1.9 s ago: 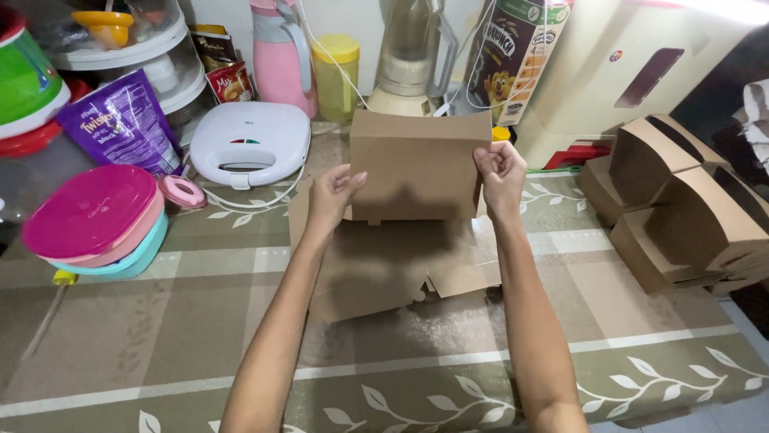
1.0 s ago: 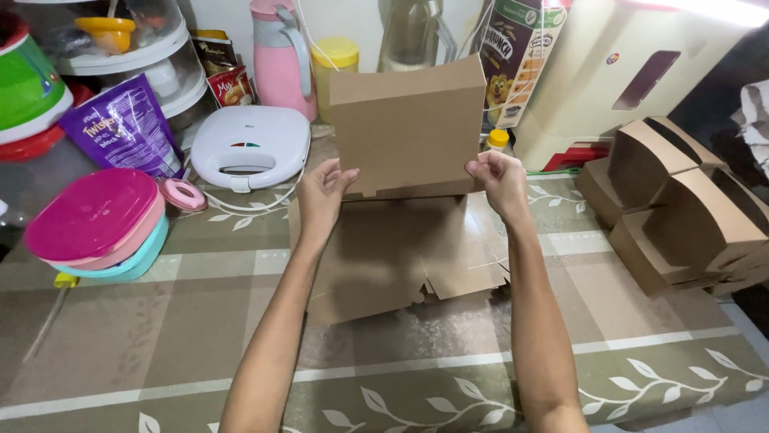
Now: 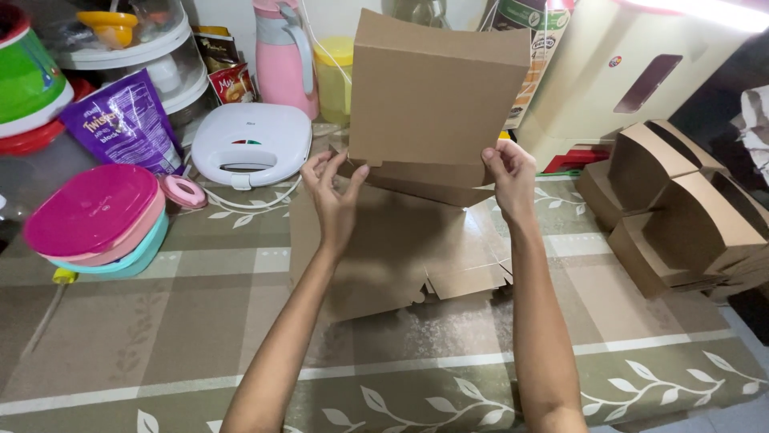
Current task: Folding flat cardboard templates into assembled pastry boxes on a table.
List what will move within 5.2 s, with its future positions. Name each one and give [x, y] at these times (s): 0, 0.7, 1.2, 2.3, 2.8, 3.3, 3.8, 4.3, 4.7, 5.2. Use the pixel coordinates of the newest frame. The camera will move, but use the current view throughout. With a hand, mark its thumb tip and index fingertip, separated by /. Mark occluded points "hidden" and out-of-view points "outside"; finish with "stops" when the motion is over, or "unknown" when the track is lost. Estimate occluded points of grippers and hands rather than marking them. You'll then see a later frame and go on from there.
brown cardboard pastry box template: [433, 111] [396, 143] [406, 145] [415, 165] [425, 150] [414, 146] [421, 162] [390, 157] [391, 165] [394, 171]
left hand: [369, 169]/[349, 156] [349, 163]/[342, 179] [363, 167]/[354, 179] [327, 146]/[328, 136] [345, 160]/[341, 155] [380, 175]/[333, 146] [379, 168]/[360, 146] [344, 157]/[333, 147] [346, 156]/[341, 144] [335, 157]/[332, 151]
right hand: [478, 146]/[475, 154] [473, 153]/[482, 156] [466, 162]/[472, 166] [491, 145]/[492, 159] [498, 139]/[502, 159] [476, 146]/[482, 162] [483, 143]/[487, 160] [460, 153]/[483, 129] [435, 165]/[448, 142] [440, 167]/[439, 164]

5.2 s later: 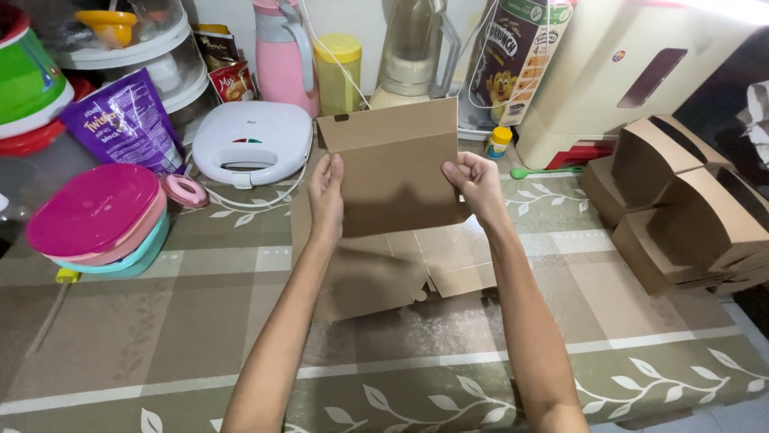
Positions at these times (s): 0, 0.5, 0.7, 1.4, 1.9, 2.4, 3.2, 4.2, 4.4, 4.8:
brown cardboard pastry box template: [394, 168] [400, 178] [389, 172] [406, 148] [404, 132] [431, 114] [404, 136] [411, 137] [415, 134] [393, 124]
left hand: [335, 154]/[332, 149] [340, 161]/[347, 155] [326, 156]/[331, 148] [377, 179]/[364, 160] [367, 162]/[342, 154] [378, 166]/[336, 134] [354, 165]/[361, 164] [366, 174]/[364, 168] [372, 173]/[369, 167] [405, 226]/[397, 226]
right hand: [441, 164]/[439, 161] [462, 154]/[464, 153] [443, 174]/[450, 166] [464, 167]/[468, 158] [460, 170]/[465, 168] [478, 157]/[484, 159] [490, 144]/[501, 123] [478, 148]/[481, 145] [483, 148]/[484, 148] [470, 147]/[458, 150]

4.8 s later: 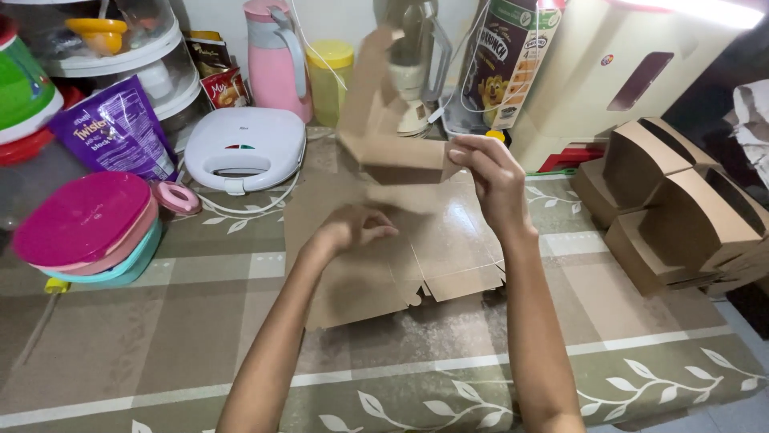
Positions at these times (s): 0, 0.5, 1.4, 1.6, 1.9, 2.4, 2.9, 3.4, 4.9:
brown cardboard pastry box template: [384, 130] [352, 174] [367, 194] [365, 191] [360, 190] [345, 203] [341, 206] [339, 208] [337, 212]
left hand: [399, 231]/[391, 231] [383, 169]/[390, 164] [378, 207]/[392, 195] [379, 191]/[385, 178] [372, 189]/[377, 177] [403, 192]/[401, 184] [406, 190]/[408, 185] [404, 195]/[405, 190] [406, 202]/[405, 198]
right hand: [462, 152]/[450, 155] [464, 176]/[460, 177] [471, 172]/[466, 165] [471, 164]/[470, 150] [468, 157]/[464, 147] [416, 186]/[421, 154] [426, 189]/[412, 179] [438, 203]/[418, 195] [434, 223]/[422, 213]

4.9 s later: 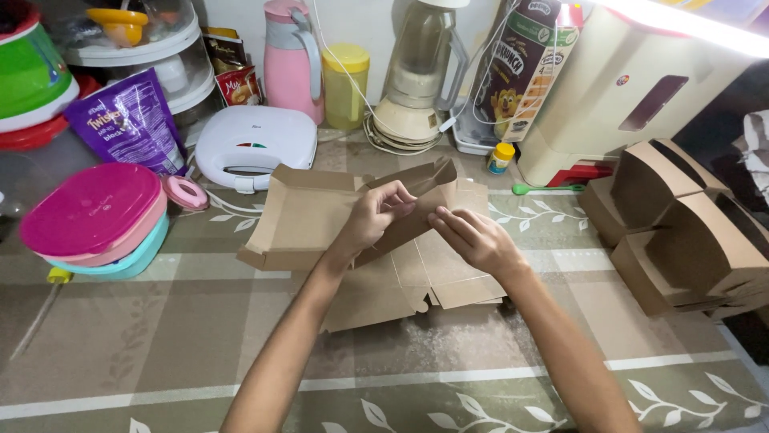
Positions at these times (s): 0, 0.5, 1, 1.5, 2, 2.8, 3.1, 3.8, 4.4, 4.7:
brown cardboard pastry box template: [346, 214] [351, 213] [362, 215] [364, 214] [353, 186] stops
left hand: [414, 208]/[414, 203] [422, 208]/[420, 202] [429, 215]/[434, 215] [436, 222]/[437, 218] [363, 159]/[361, 152] [371, 164]/[373, 159] [374, 168]/[375, 162] [377, 176]/[367, 175] [384, 180]/[375, 156] [387, 180]/[382, 166]
right hand: [444, 230]/[432, 220] [436, 217]/[449, 189] [460, 208]/[456, 204] [466, 196]/[461, 196] [389, 202]/[393, 177] [379, 219]/[381, 202] [380, 224]/[385, 205] [389, 205]/[394, 197] [398, 198]/[404, 199] [400, 198]/[410, 192]

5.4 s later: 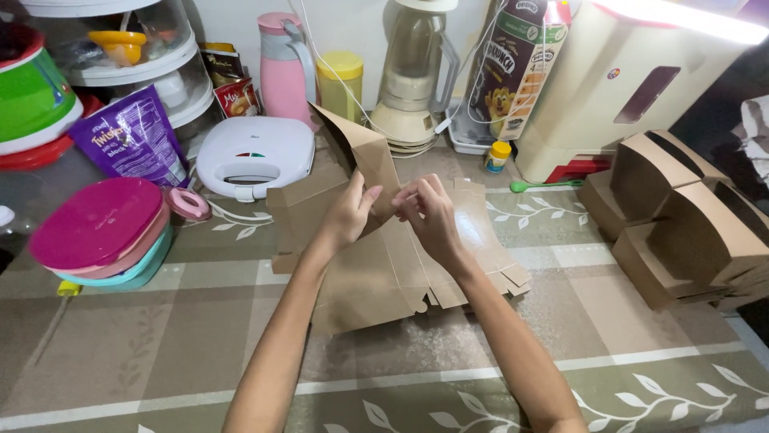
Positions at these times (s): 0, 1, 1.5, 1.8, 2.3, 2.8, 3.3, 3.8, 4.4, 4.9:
brown cardboard pastry box template: [346, 190] [351, 203] [350, 204] [348, 201] [372, 194] [387, 191] [389, 190] [392, 190] [434, 160] [404, 155]
left hand: [373, 187]/[372, 177] [382, 175]/[380, 173] [392, 193]/[382, 169] [379, 194]/[382, 168] [392, 187]/[387, 180] [369, 208]/[354, 203] [378, 199]/[360, 205] [365, 190]/[358, 209] [357, 176]/[356, 160] [409, 230]/[404, 195]
right hand: [397, 199]/[400, 198] [386, 245]/[396, 160] [382, 241]/[388, 168] [378, 238]/[378, 178] [385, 240]/[402, 203] [445, 185]/[443, 186] [440, 196]/[443, 204] [461, 197]/[453, 180] [436, 200]/[436, 192] [418, 229]/[405, 201]

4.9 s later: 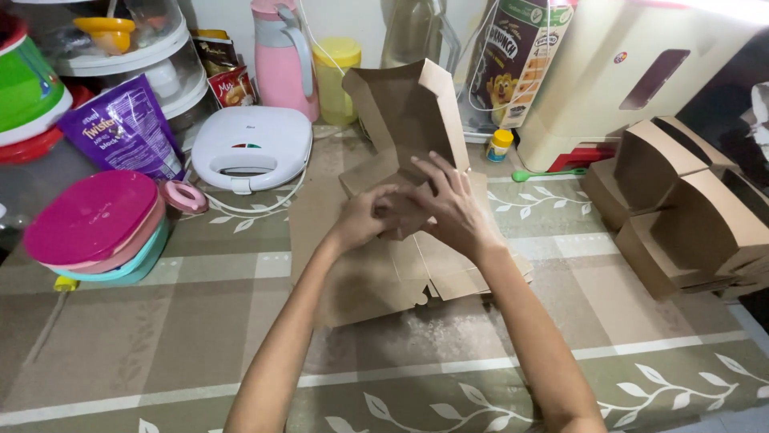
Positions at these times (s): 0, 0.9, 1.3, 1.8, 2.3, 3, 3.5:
brown cardboard pastry box template: [405, 144] [410, 143] [400, 140] [376, 151] [375, 153] [373, 155] [380, 168]
left hand: [410, 222]/[405, 186] [410, 189]/[415, 184] [417, 168]/[418, 165] [423, 162]/[424, 158] [419, 167]/[421, 159] [408, 172]/[407, 167] [437, 223]/[415, 219]
right hand: [420, 221]/[406, 192] [436, 183]/[438, 173] [447, 173]/[441, 164] [444, 176]/[434, 175] [438, 181]/[429, 180] [429, 190]/[418, 189] [413, 194]/[451, 164]

